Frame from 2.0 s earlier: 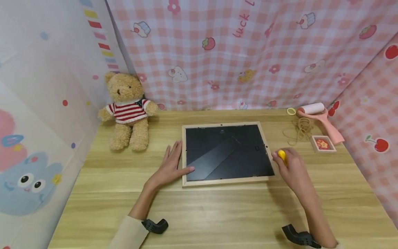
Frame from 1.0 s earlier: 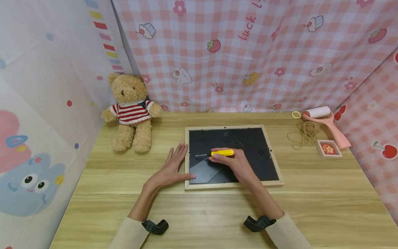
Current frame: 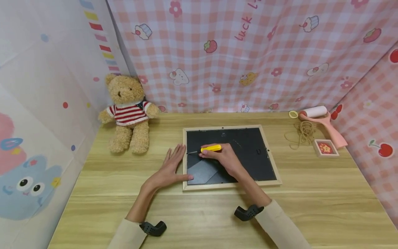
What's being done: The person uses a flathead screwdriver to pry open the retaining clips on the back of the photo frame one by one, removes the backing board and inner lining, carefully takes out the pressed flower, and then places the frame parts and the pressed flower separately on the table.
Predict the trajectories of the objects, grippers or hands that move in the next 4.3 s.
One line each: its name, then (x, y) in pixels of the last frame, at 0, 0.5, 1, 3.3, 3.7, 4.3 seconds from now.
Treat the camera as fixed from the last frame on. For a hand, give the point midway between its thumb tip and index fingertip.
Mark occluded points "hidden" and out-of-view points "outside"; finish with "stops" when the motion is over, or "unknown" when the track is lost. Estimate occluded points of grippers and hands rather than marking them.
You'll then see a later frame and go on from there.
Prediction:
yellow-handled screwdriver: (205, 150) (201, 149) (199, 147) hidden (352, 190) (352, 190)
left hand: (189, 159) (189, 159) (190, 159) (190, 159) (189, 134) (184, 141)

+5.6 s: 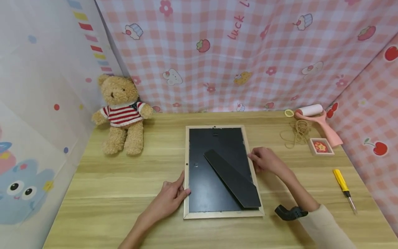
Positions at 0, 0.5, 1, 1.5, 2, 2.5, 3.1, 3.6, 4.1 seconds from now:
black backing board with stand: (221, 169) (221, 169) (221, 168) (221, 167) (221, 167) (222, 166) (225, 162) (259, 168) (301, 202)
left hand: (188, 177) (188, 155) (189, 155) (189, 158) (190, 160) (192, 159) (195, 151) (224, 158) (263, 182)
right hand: (247, 156) (224, 158) (221, 159) (221, 158) (231, 154) (246, 158) (250, 154) (283, 161) (323, 186)

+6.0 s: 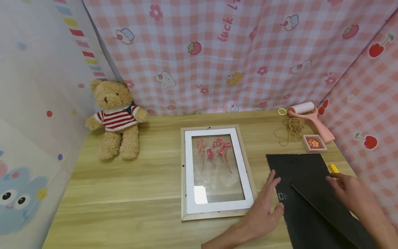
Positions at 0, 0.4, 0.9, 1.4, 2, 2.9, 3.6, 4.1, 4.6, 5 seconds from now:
large pink pressed flower sprig: (223, 151) (223, 151) (223, 151) (223, 151) (220, 150) (230, 139) (246, 134) (266, 123) (267, 118) (264, 119)
left hand: (277, 186) (205, 152) (181, 156) (185, 160) stops
right hand: (322, 175) (267, 153) (246, 142) (233, 154) (226, 167) (232, 158) (246, 151) (266, 139) (269, 132) (268, 132)

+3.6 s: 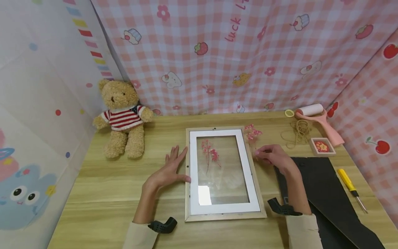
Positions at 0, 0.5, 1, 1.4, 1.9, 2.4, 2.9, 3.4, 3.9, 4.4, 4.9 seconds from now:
large pink pressed flower sprig: (252, 136) (272, 125) (274, 120) stops
small pink pressed flower sprig: (215, 156) (215, 156) (215, 156) (215, 156) (215, 156) (215, 156) (215, 156) (213, 156) (216, 148) (234, 142) (259, 128)
right hand: (251, 152) (272, 141) (276, 134) (275, 134) (253, 140) (223, 157) (219, 164) (216, 166) (218, 160) (234, 152) (256, 137)

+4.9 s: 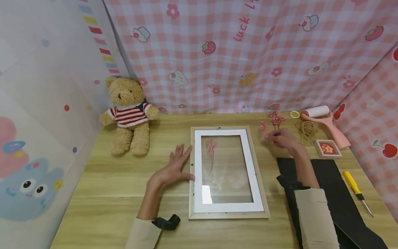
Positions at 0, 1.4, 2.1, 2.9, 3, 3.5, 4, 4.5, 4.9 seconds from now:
pale pink pressed flower sprig: (211, 150) (211, 150) (211, 150) (208, 153) (208, 153) (208, 152) (215, 144) (238, 132) (248, 133)
right hand: (261, 138) (257, 135) (213, 160) (222, 161) (222, 162) (219, 163) (225, 156) (241, 147) (250, 144)

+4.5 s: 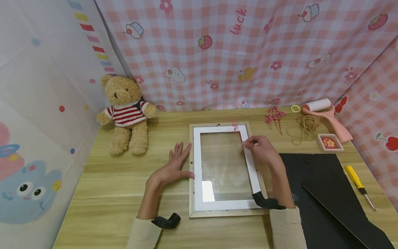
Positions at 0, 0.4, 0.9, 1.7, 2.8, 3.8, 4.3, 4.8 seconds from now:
pale pink pressed flower sprig: (237, 129) (248, 129) (260, 120) (260, 117) stops
right hand: (241, 144) (250, 141) (264, 134) (257, 138) (251, 157) (248, 153) stops

